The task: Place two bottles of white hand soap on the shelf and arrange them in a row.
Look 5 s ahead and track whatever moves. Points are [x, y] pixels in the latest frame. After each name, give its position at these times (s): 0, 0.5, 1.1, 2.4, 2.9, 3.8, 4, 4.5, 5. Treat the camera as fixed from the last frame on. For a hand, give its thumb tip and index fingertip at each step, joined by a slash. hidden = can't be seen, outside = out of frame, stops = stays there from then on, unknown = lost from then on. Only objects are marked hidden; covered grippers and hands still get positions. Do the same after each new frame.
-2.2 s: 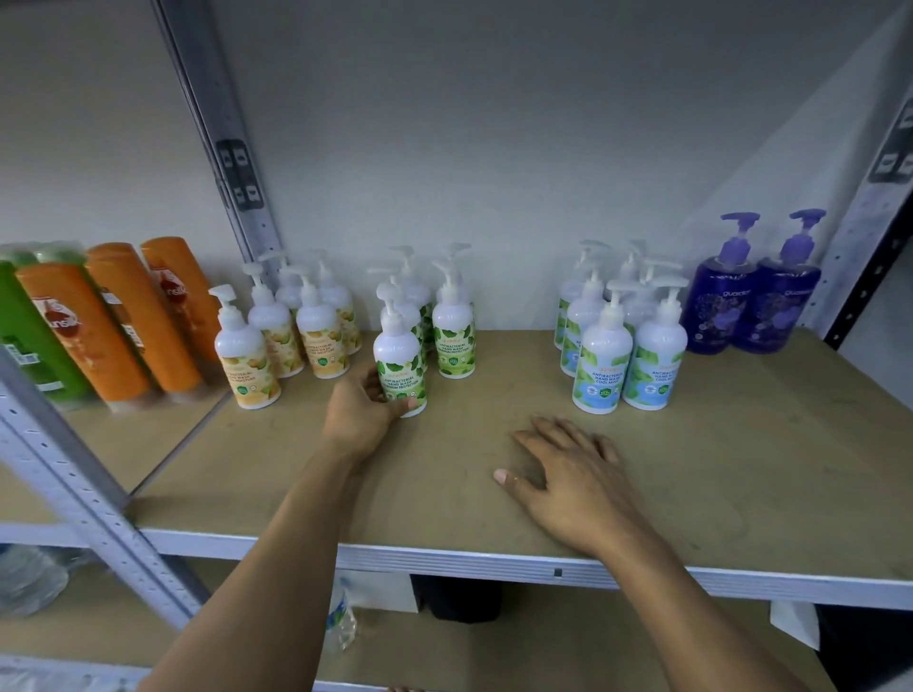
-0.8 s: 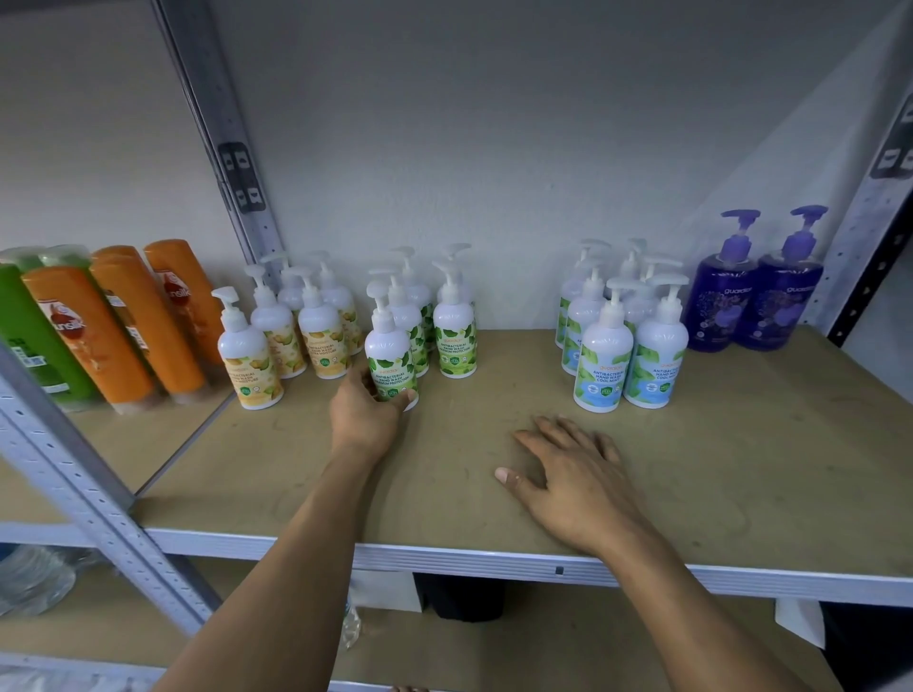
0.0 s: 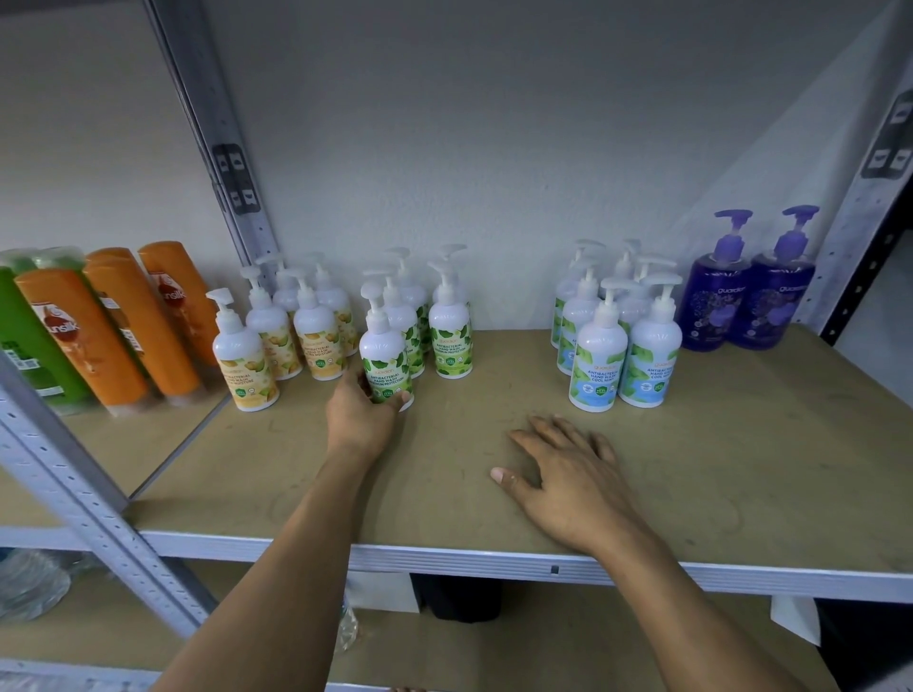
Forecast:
white pump soap bottle with blue label: hidden hidden outside outside outside [611, 430] [605, 429] [599, 424] [627, 421]
white pump soap bottle with green label: hidden hidden hidden hidden outside [807, 463] [811, 462] [772, 452] [767, 449]
left hand: [406, 394]/[379, 369] [419, 416]/[374, 397] outside/[782, 673] outside outside [584, 343]/[631, 353] [567, 344]/[624, 343] [609, 471]/[584, 418] [639, 468]/[610, 410]
right hand: [496, 465]/[511, 423] [510, 466]/[529, 422] outside unknown

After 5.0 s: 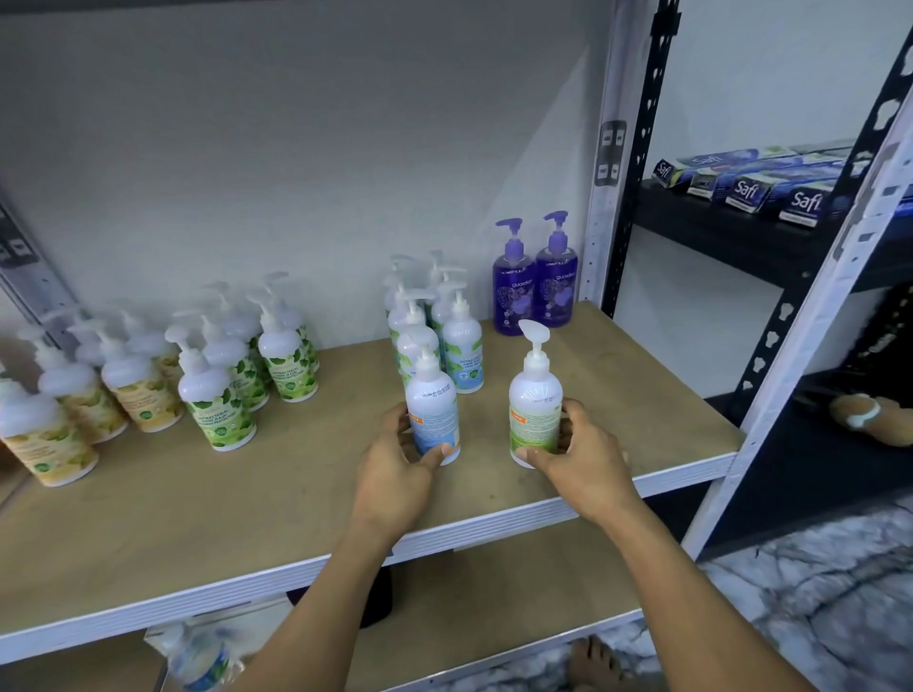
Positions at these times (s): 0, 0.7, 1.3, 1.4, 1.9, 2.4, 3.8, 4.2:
white pump soap bottle with blue label: [432, 411] [428, 414] [423, 412] [413, 410] stops
white pump soap bottle with green label: [535, 410] [535, 401] [471, 428] [441, 441] [336, 451] [296, 437] [276, 385] [274, 387]
left hand: [449, 447]/[420, 404] [444, 453]/[414, 404] [430, 434]/[400, 404] [421, 432]/[398, 405] [349, 455]/[324, 406] [309, 478]/[293, 440] [307, 414]/[274, 403] [305, 416]/[268, 410]
right hand: [515, 451]/[540, 410] [501, 451]/[553, 392] [445, 472]/[482, 433] [416, 490]/[454, 449] [375, 498]/[387, 453] [445, 451]/[466, 414] stops

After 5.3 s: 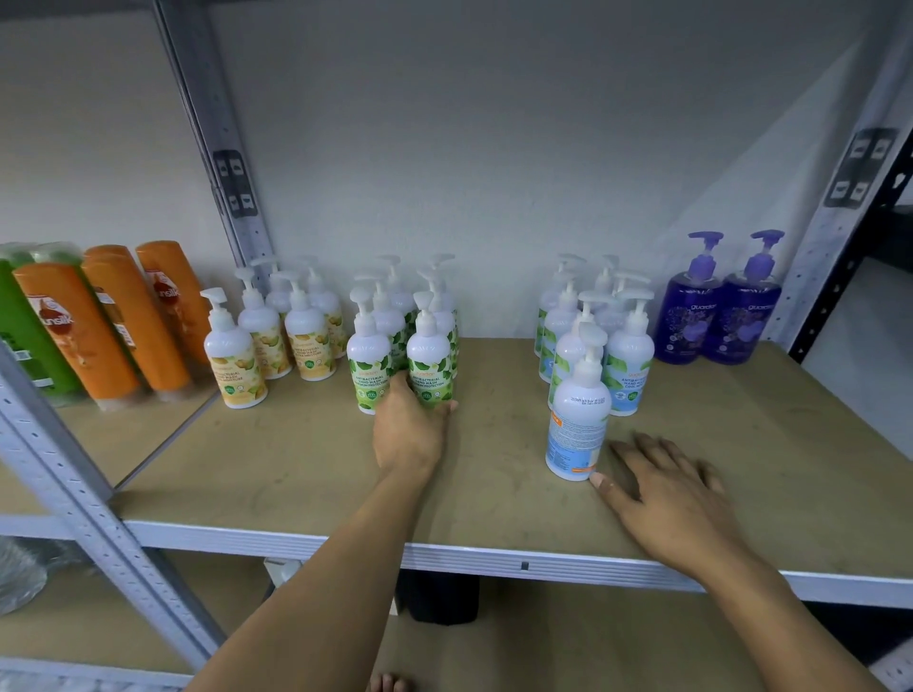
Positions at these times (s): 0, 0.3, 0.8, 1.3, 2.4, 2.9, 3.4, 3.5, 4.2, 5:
white pump soap bottle with blue label: [578, 421] [578, 421] [578, 421] [578, 421] [615, 423] [613, 421] [648, 410] [649, 407] [641, 398] [643, 398]
left hand: [455, 400]/[422, 383] [370, 398]/[341, 376] [392, 400]/[368, 373] [395, 403]/[359, 376] [501, 460]/[491, 432] stops
right hand: [598, 470]/[613, 437] [599, 470]/[612, 437] [598, 469]/[612, 436] [595, 472]/[616, 435] [590, 477]/[629, 416] [584, 460]/[625, 416] [632, 455]/[657, 402] [633, 450]/[656, 397] [627, 434]/[649, 400] [631, 433]/[648, 394]

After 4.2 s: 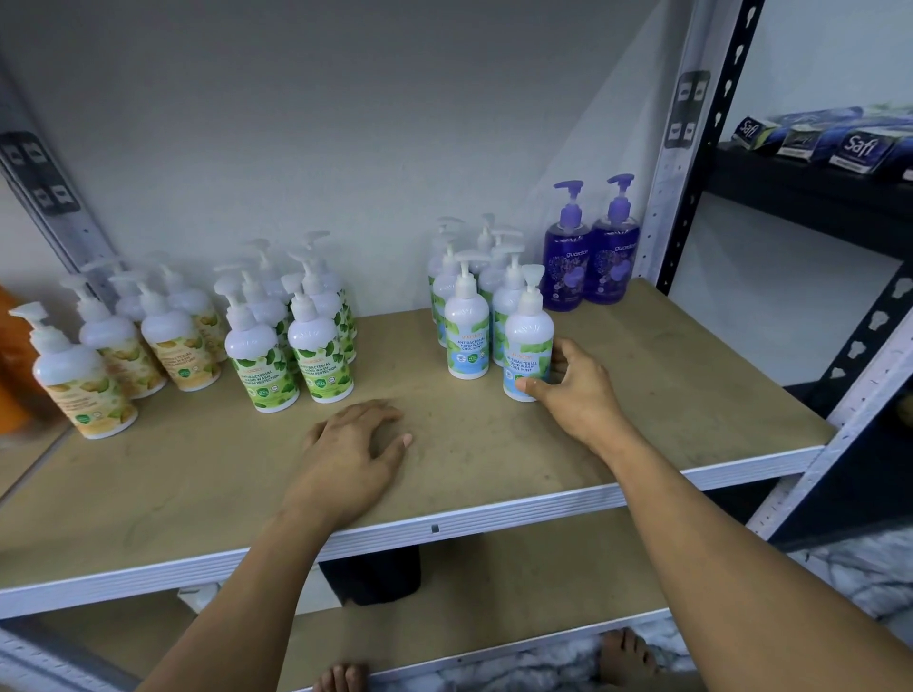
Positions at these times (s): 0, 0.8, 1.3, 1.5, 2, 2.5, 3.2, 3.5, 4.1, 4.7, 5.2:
left hand: [404, 432]/[399, 410] [403, 432]/[398, 409] [403, 432]/[398, 410] [403, 432]/[399, 410] [404, 433]/[398, 411] [404, 432]/[399, 410] [425, 449]/[411, 417] [571, 553]/[534, 479] outside outside outside
right hand: [520, 384]/[536, 348] [523, 382]/[535, 343] [520, 383]/[542, 342] [500, 386]/[551, 350] [522, 387]/[539, 352] [522, 386]/[538, 353] [554, 419]/[581, 377] [729, 588]/[717, 500] outside outside outside

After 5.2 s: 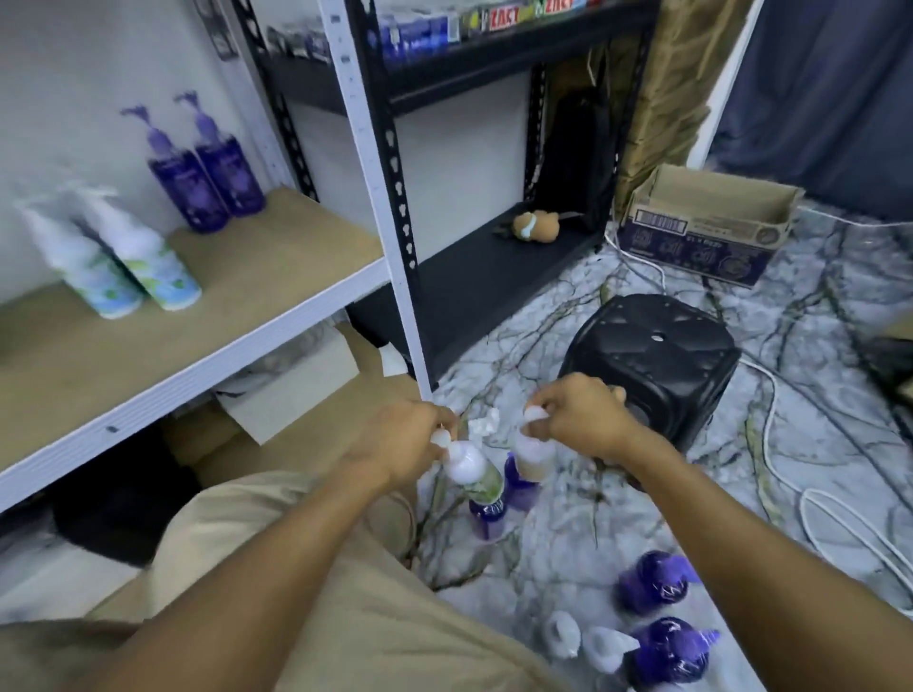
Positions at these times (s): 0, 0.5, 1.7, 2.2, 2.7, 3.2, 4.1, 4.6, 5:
white pump soap bottle with green label: [472, 471] [121, 356] outside outside outside outside outside outside outside
white pump soap bottle with yellow label: [534, 451] [249, 312] [79, 338] [109, 321] [109, 321] [1, 376] outside outside outside
left hand: [446, 455]/[453, 443] [56, 307]/[87, 287] outside [5, 387]/outside [16, 404]/outside [9, 398]/outside outside outside outside
right hand: [521, 431]/[532, 425] [218, 262]/[231, 258] [70, 328]/[63, 293] [105, 355]/[105, 311] [99, 364]/[118, 329] [11, 418]/[23, 380] outside outside outside

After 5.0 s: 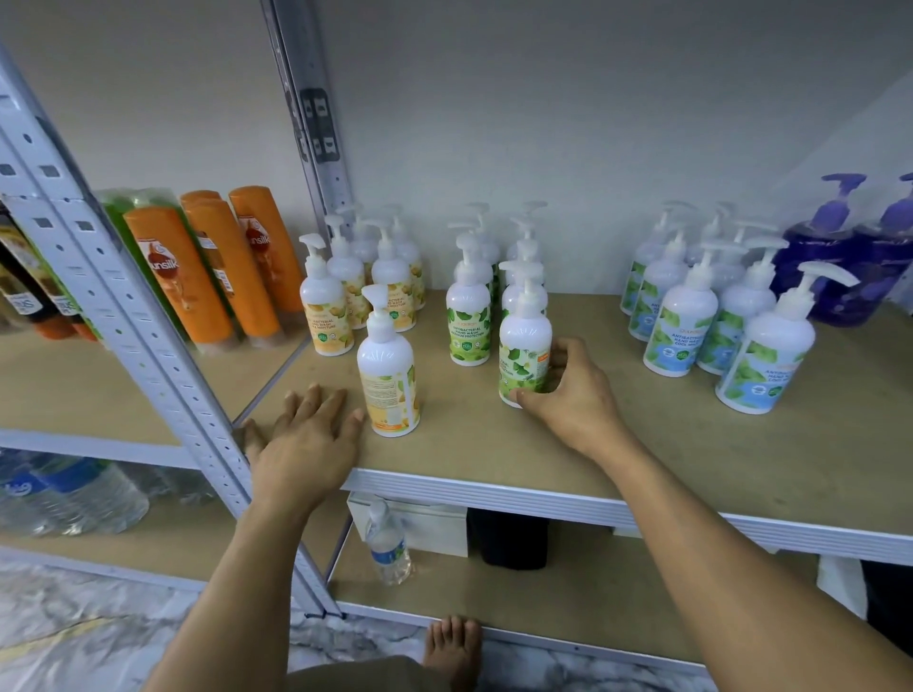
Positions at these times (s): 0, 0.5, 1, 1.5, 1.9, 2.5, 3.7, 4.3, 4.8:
white pump soap bottle with yellow label: [388, 380] [388, 380] [388, 380] [388, 380] [388, 380] [388, 380] [387, 304] [382, 307] [380, 308]
left hand: [355, 404]/[339, 383] [353, 405]/[338, 385] [353, 406]/[337, 384] [353, 405]/[338, 384] [353, 406]/[337, 384] [353, 410]/[350, 372] [420, 332]/[373, 319] [406, 336]/[376, 324] [397, 341]/[374, 325]
right hand: [511, 395]/[543, 348] [500, 385]/[550, 351] [504, 388]/[541, 351] [517, 387]/[536, 352] [518, 389]/[535, 352] [524, 391]/[554, 347] [571, 415]/[585, 392] [575, 410]/[580, 383] [573, 410]/[575, 374]

